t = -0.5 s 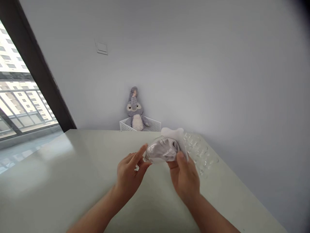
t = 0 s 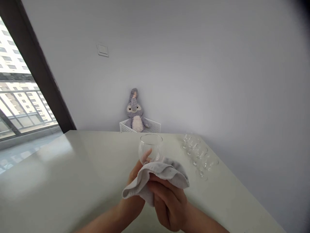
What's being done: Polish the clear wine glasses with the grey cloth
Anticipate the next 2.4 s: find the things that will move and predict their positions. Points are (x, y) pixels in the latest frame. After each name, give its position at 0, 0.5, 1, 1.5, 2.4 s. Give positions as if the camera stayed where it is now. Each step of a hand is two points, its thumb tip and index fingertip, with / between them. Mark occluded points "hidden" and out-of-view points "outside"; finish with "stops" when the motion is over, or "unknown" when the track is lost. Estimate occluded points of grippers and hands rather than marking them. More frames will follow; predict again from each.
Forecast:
grey cloth: (154, 176) (153, 178) (130, 186) (130, 186) (138, 203)
clear wine glass: (151, 153) (156, 166) (189, 191) (219, 184) (218, 182)
right hand: (158, 197)/(148, 185) (155, 165)/(154, 172) (169, 191)/(163, 175) (208, 185)/(208, 183) (143, 196)/(146, 176)

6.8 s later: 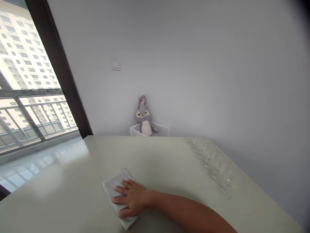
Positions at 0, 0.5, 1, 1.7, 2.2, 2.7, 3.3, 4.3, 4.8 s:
grey cloth: (121, 194) (171, 223) (162, 225) stops
clear wine glass: (229, 181) (229, 181) (228, 181) (182, 169) (141, 153) (124, 150) stops
clear wine glass: (218, 169) (218, 169) (218, 169) (220, 173) (184, 170) (140, 159) (130, 154) stops
right hand: (119, 220)/(112, 202) (201, 225)/(191, 216) (224, 186)/(222, 178) (218, 175)/(218, 169) (181, 174)/(180, 172) (141, 167)/(140, 163) (158, 179)/(156, 180) (157, 180)/(154, 181) (157, 182)/(154, 182)

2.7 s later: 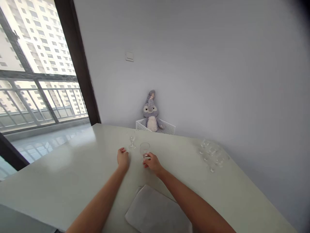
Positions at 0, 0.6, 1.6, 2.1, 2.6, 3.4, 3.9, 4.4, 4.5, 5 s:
clear wine glass: (145, 153) (135, 146) (136, 148) (136, 148) (136, 147) (135, 147) (132, 149) stops
clear wine glass: (216, 162) (216, 162) (216, 162) (216, 162) (216, 162) (216, 162) (219, 166) (201, 163) (190, 162) (150, 159)
left hand: (126, 154)/(124, 149) (136, 154)/(133, 149) (136, 154)/(133, 148) (136, 154)/(134, 148) (136, 153)/(135, 148) (133, 152)/(132, 151) (126, 154)/(124, 150) (143, 167)/(142, 162) (151, 170)/(151, 163) (154, 171)/(152, 162)
right hand: (144, 161)/(144, 157) (160, 174)/(159, 175) (159, 175)/(156, 175) (159, 177)/(157, 177) (160, 176)/(157, 176) (183, 187)/(180, 181) (214, 171)/(225, 166) (197, 166)/(196, 163) (187, 168)/(185, 164) (162, 177)/(158, 167)

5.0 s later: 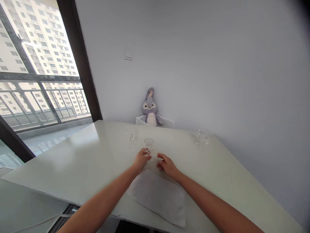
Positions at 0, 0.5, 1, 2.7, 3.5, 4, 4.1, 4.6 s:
clear wine glass: (149, 147) (135, 143) (130, 140) (126, 144) stops
clear wine glass: (202, 140) (202, 140) (202, 140) hidden (119, 153) stops
clear wine glass: (199, 136) (199, 136) (199, 136) (199, 136) (153, 149) (135, 158) stops
left hand: (152, 156)/(150, 150) (140, 149)/(139, 149) (134, 148)/(133, 147) unknown
right hand: (160, 162)/(155, 154) (174, 162)/(171, 160) (203, 157)/(203, 154) (195, 139)/(200, 134) (152, 156)/(150, 152) (154, 183)/(149, 181) (152, 187)/(147, 187) (155, 182)/(151, 183)

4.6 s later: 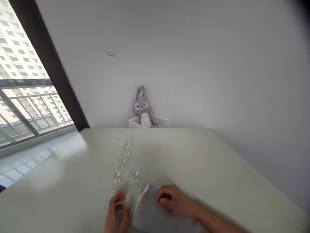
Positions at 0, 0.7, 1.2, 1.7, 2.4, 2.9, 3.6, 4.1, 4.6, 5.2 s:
grey cloth: (160, 212) (160, 212) (160, 212) (160, 212) (160, 212) (160, 212) (167, 213) (164, 145) (214, 147) (211, 163)
left hand: (128, 203)/(122, 192) (127, 203)/(118, 190) (126, 201)/(118, 189) (127, 202)/(120, 187) (129, 201)/(124, 187) (128, 201)/(124, 188) (139, 184)/(132, 173) (137, 179)/(131, 170) (137, 179)/(130, 170) (128, 176)/(134, 173)
right hand: (163, 201)/(158, 203) (161, 202)/(157, 202) (161, 205)/(157, 207) (161, 207)/(157, 208) (162, 205)/(158, 206) (162, 206)/(157, 206) (167, 227)/(154, 211) (162, 145)/(160, 141) (209, 145)/(209, 143) (208, 156)/(204, 155)

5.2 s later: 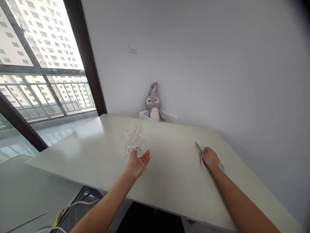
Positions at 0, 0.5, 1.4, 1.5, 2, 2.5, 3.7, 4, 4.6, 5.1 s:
grey cloth: (207, 157) (183, 143) (177, 159) (172, 164) (176, 159) (171, 162) (178, 151) (168, 154) (187, 156) (175, 153)
clear wine glass: (139, 148) (158, 140) (162, 144) (162, 145) (162, 146) (162, 147) (157, 143) (160, 145) (169, 142) (178, 140)
left hand: (136, 148)/(140, 148) (154, 137)/(155, 138) (164, 149)/(165, 139) (164, 146)/(165, 140) (165, 148)/(166, 142) (164, 146)/(166, 142) (156, 145)/(157, 144) (160, 150)/(161, 151) (165, 150)/(166, 150) (167, 152)/(171, 149)
right hand: (205, 150)/(202, 149) (186, 137)/(180, 137) (171, 147)/(164, 149) (165, 152)/(161, 149) (169, 148)/(164, 151) (166, 151)/(163, 150) (180, 142)/(177, 141) (163, 153)/(163, 144) (188, 140)/(183, 146) (174, 144)/(172, 150)

